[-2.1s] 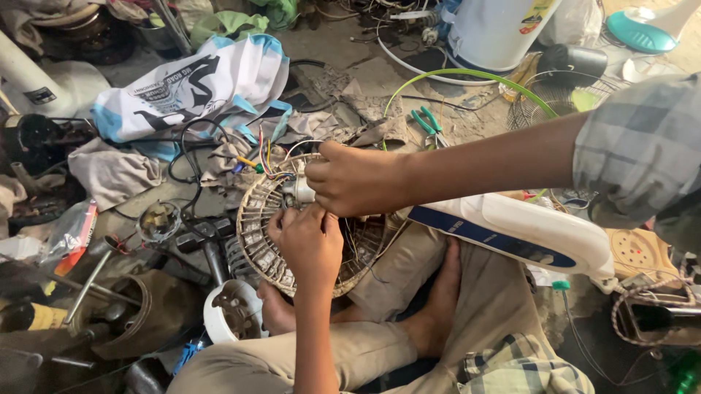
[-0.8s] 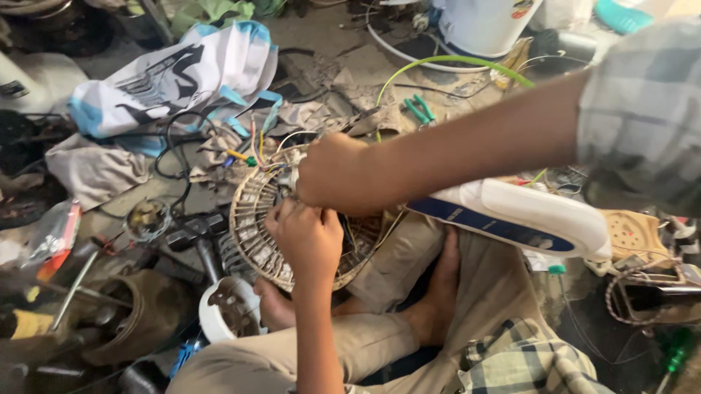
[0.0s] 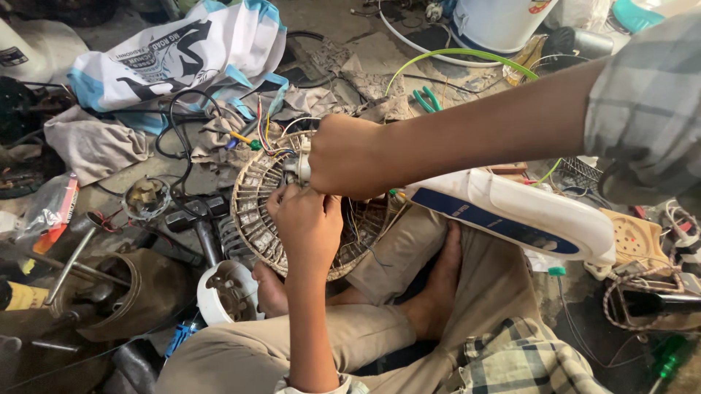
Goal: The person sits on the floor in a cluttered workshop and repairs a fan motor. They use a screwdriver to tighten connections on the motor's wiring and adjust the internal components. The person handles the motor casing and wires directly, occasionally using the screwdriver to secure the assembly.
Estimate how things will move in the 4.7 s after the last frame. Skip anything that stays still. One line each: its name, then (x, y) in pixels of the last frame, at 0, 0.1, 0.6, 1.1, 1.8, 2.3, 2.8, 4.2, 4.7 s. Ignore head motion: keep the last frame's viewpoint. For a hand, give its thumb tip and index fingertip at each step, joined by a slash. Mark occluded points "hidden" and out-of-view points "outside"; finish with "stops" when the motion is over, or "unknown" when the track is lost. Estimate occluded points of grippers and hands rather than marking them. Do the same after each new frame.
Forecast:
white and blue fan with exposed motor and wire guard: (329, 197) (329, 199) (315, 203) (318, 191) (322, 191) (323, 195) (319, 197) (322, 194) (316, 197)
yellow-handled screwdriver: hidden hidden (350, 176) (354, 197) (360, 229) (379, 189) (375, 170) (334, 177) hidden
left hand: (336, 191)/(332, 199) (337, 189)/(333, 200) (261, 186)/(268, 188) (272, 163)/(291, 151) (266, 153)/(301, 146) (267, 162)/(295, 150) (269, 165)/(295, 151) (271, 160)/(297, 148) (268, 159)/(289, 142)
right hand: (356, 180)/(357, 173) (349, 181)/(353, 174) (361, 178)/(365, 161) (361, 175)/(366, 170) (372, 238)/(370, 213) (397, 177)/(386, 161) (385, 170)/(386, 134) (346, 185)/(332, 169) (353, 181)/(348, 167)

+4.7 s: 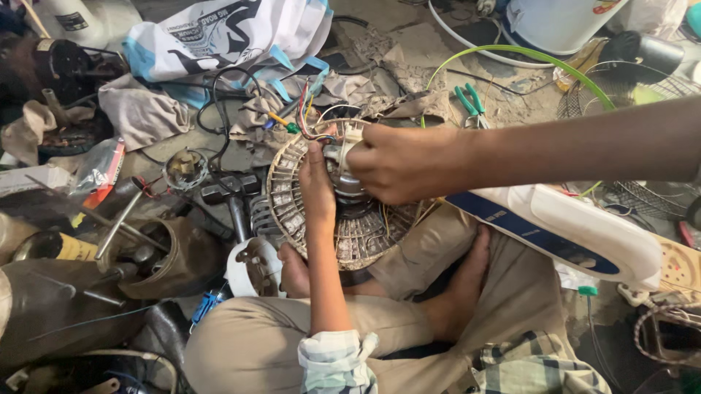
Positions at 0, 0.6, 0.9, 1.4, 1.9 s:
left hand: (311, 145)/(332, 130) (308, 143)/(333, 130) (307, 144)/(335, 135) (311, 146)/(336, 136) (303, 145)/(313, 131)
right hand: (396, 177)/(393, 162) (387, 173)/(387, 159) (390, 179)/(389, 164) (396, 182)/(399, 171) (423, 170)/(423, 157)

